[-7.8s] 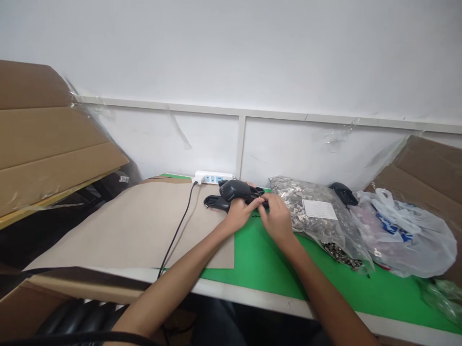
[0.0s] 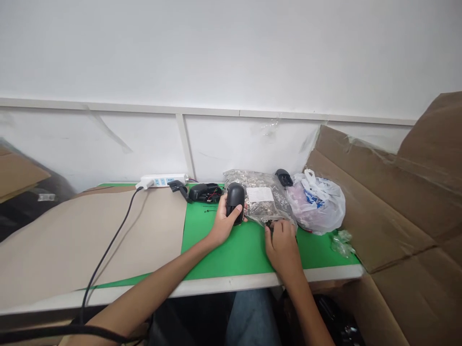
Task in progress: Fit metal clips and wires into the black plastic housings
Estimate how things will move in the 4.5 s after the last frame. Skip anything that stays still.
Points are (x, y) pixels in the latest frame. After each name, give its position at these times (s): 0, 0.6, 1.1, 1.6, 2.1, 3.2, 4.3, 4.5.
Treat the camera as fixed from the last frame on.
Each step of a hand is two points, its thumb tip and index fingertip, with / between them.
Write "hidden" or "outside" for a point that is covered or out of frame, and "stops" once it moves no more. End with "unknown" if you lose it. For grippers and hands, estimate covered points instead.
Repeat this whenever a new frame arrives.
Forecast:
black plastic housing: (235, 202) (233, 202) (232, 202) (234, 203) (235, 203) (227, 198) (221, 183) (214, 180)
small metal clip: hidden hidden hidden hidden hidden (256, 233) (230, 177) (225, 185)
heap of small metal clips: (273, 225) (269, 224) (267, 223) (266, 226) (267, 229) (271, 228) (276, 234) (276, 234)
left hand: (244, 204)/(235, 195) (240, 205)/(233, 196) (240, 206)/(234, 197) (241, 207)/(235, 197) (242, 206)/(236, 196) (221, 197)/(237, 194) (221, 189)/(225, 190) (218, 186)/(219, 185)
right hand: (267, 226)/(268, 226) (252, 222)/(267, 212) (257, 226)/(268, 217) (261, 227)/(269, 219) (261, 229)/(269, 220) (260, 234)/(260, 233) (232, 178)/(234, 177) (223, 180)/(226, 180)

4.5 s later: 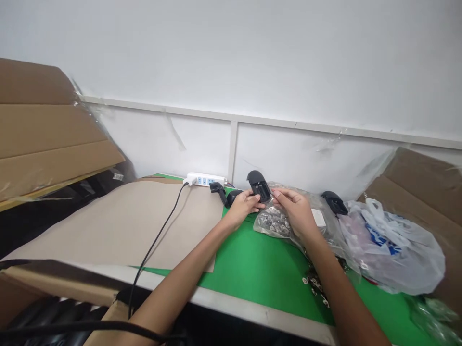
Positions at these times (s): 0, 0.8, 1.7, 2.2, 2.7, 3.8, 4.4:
small metal clip: (271, 193) (268, 207) (269, 203) (269, 205) (267, 205) (272, 201) (271, 204)
left hand: (264, 193)/(262, 192) (272, 203)/(269, 194) (273, 205)/(265, 193) (274, 211)/(263, 194) (273, 212)/(268, 200) stops
right hand: (273, 188)/(271, 188) (268, 201)/(270, 201) (268, 201)/(275, 201) (269, 204)/(270, 202) (268, 206)/(268, 203) (270, 205)/(273, 197) (271, 205)/(273, 198)

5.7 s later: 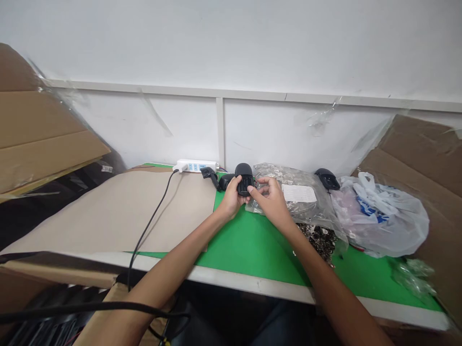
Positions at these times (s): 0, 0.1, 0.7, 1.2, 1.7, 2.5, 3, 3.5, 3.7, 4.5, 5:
black plastic housing: (245, 179) (244, 179) (246, 182) (247, 184) (246, 185) (239, 167) (238, 173) (239, 175) (237, 174) (242, 173) (247, 178)
left hand: (244, 174)/(248, 181) (243, 173)/(248, 181) (246, 176)/(248, 184) (247, 178)/(251, 187) (246, 178)/(246, 186) (251, 175)/(243, 166) (259, 182)/(250, 169) (260, 184)/(248, 167) (260, 184)/(245, 165) (234, 167)/(249, 173) (241, 170)/(253, 177)
right hand: (250, 187)/(258, 181) (254, 187)/(256, 180) (245, 198)/(244, 194) (246, 199)/(245, 195) (245, 200)/(243, 197) (253, 189)/(255, 184) (258, 186)/(260, 184) (258, 188)/(257, 188) (258, 188)/(258, 188) (246, 193)/(264, 171) (245, 196)/(262, 172)

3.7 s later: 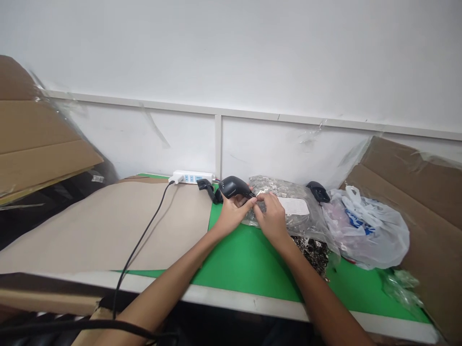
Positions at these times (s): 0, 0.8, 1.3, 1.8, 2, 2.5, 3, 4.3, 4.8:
black plastic housing: (235, 187) (239, 187) (245, 191) (250, 199) (250, 200) (261, 210) (252, 222) hidden hidden
left hand: (257, 198)/(242, 179) (232, 181)/(247, 186) (239, 184)/(250, 190) (245, 190)/(258, 198) (245, 190)/(260, 201) (255, 203)/(267, 212) (272, 241)/(253, 218) unknown
right hand: (255, 201)/(255, 201) (243, 206)/(261, 185) (242, 209)/(259, 185) (245, 222)/(256, 179) (275, 197)/(253, 184) (274, 189)/(262, 198) (259, 205)/(251, 209) (231, 237)/(229, 220) outside

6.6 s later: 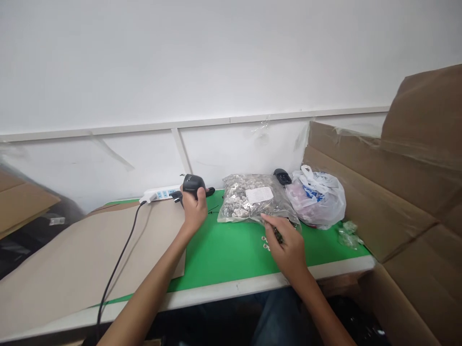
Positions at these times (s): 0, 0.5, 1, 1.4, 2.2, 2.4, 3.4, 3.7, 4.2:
black plastic housing: hidden (222, 196) (224, 195) (219, 194) (212, 190) (212, 191) (215, 200) stops
small metal clip: (263, 220) (240, 182) (232, 189) (230, 191) (221, 205) (222, 206) hidden hidden hidden
right hand: (268, 225)/(259, 215) (239, 183)/(240, 179) (233, 188)/(235, 187) (230, 190)/(234, 189) (218, 204)/(224, 205) (219, 204)/(224, 206) (219, 213)/(218, 209) stops

